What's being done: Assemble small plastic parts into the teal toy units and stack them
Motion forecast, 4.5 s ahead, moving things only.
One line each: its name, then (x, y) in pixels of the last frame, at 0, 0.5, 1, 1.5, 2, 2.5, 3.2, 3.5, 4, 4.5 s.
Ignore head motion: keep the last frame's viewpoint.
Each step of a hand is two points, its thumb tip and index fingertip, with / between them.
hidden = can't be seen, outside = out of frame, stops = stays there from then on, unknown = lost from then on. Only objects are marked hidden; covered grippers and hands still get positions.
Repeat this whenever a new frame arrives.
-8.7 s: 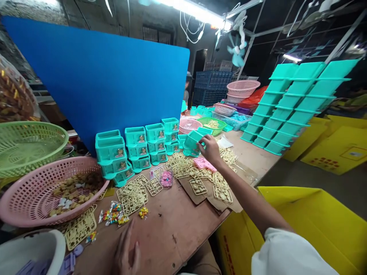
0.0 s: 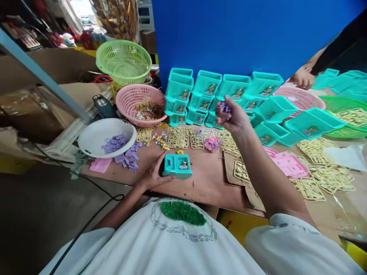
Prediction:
teal toy unit: (177, 166) (176, 166) (173, 167) (178, 168) (176, 167) (163, 160) (155, 153) stops
teal toy unit: (179, 87) (179, 87) (179, 87) (179, 87) (179, 87) (178, 83) (188, 172) (185, 173) (188, 175) (188, 175)
handful of purple plastic parts: (224, 110) (119, 129) (112, 145) hidden hidden hidden hidden hidden hidden hidden
left hand: (175, 178)/(167, 150) (174, 180)/(168, 151) (172, 177)/(168, 152) (171, 176)/(167, 154) (169, 174)/(165, 151) (159, 169)/(152, 147) (163, 177)/(159, 160) (166, 183)/(165, 166) (166, 180)/(166, 164) (165, 180)/(167, 170)
right hand: (225, 95)/(219, 104) (100, 125)/(115, 131) (105, 144)/(107, 145) (139, 149)/(136, 149) (186, 86)/(182, 80) (180, 75)/(183, 79) (186, 159)/(189, 163) (185, 153)/(185, 156) (127, 137)/(126, 140) (122, 143)/(120, 147)

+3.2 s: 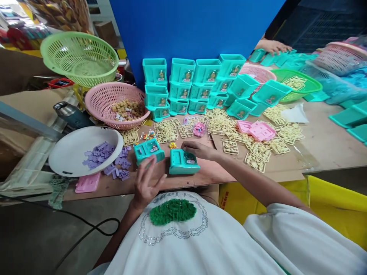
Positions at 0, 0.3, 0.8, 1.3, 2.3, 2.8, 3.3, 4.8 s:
small purple plastic door piece: hidden hidden hidden hidden (114, 158) (147, 161) hidden hidden
left hand: (163, 173)/(156, 158) (167, 178)/(162, 162) (166, 176)/(162, 161) (166, 176)/(164, 166) (145, 177)/(141, 161) (147, 165)/(146, 163) (173, 163)/(170, 159) (189, 174)/(175, 156)
right hand: (181, 149)/(184, 152) (178, 143)/(179, 147) (112, 144)/(112, 147) (107, 153)/(105, 157) (109, 158)/(124, 162) unknown

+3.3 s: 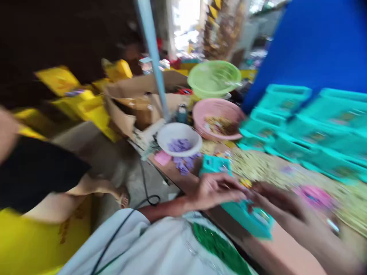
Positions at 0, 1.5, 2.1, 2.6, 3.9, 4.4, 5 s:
teal toy unit: (252, 216) (252, 218) (252, 218) (252, 223) (240, 211) (246, 213) (252, 214)
left hand: (251, 199)/(244, 193) (253, 230)/(246, 195) (250, 224)/(244, 195) (250, 223)/(245, 193) (248, 219)/(247, 191) (247, 221)/(243, 191) (241, 209)/(245, 186)
right hand: (246, 197)/(247, 206) (249, 205)/(255, 211) (253, 207)/(252, 213) (246, 205)/(250, 207) (248, 213)/(249, 216) (240, 201)/(247, 216) (250, 229)/(259, 196)

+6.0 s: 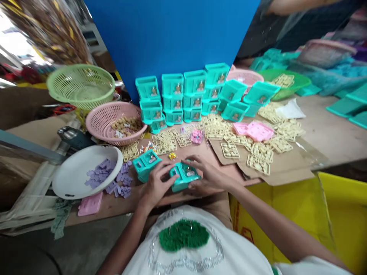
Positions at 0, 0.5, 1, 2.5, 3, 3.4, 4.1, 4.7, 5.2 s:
teal toy unit: (146, 164) (146, 164) (146, 164) (157, 167) (159, 167) (177, 175) (182, 177) (192, 176) (248, 155)
teal toy unit: (185, 176) (183, 175) (181, 175) (190, 162) (193, 158) (183, 152) (186, 153) stops
left hand: (177, 173)/(177, 165) (155, 186)/(158, 179) (157, 185)/(160, 179) (160, 174)/(161, 172) (158, 174)/(157, 173) (173, 180)/(175, 181) (172, 186)/(171, 173) (189, 173)/(184, 161) unknown
right hand: (189, 189)/(180, 160) (181, 188)/(170, 158) (181, 190)/(170, 161) (190, 171)/(189, 149) (196, 164)/(196, 165) (182, 159)/(186, 162) (187, 166)/(190, 168) (206, 172)/(205, 150) (263, 168)/(263, 149)

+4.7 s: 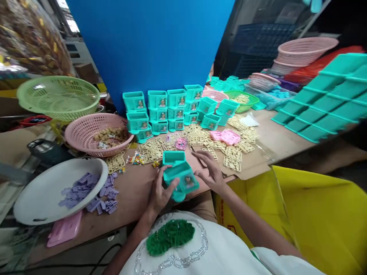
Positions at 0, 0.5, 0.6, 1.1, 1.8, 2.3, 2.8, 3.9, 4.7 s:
teal toy unit: (181, 180) (225, 157) (224, 157) (220, 152) (219, 150) (214, 152) (212, 149) (215, 178) (176, 180)
right hand: (192, 174)/(190, 155) (234, 165)/(233, 150) (233, 169)/(234, 151) (226, 165)/(236, 147) (226, 164)/(236, 146) (221, 163)/(229, 146) (218, 163)/(225, 146) (228, 170)/(215, 154) (175, 170)/(170, 167)

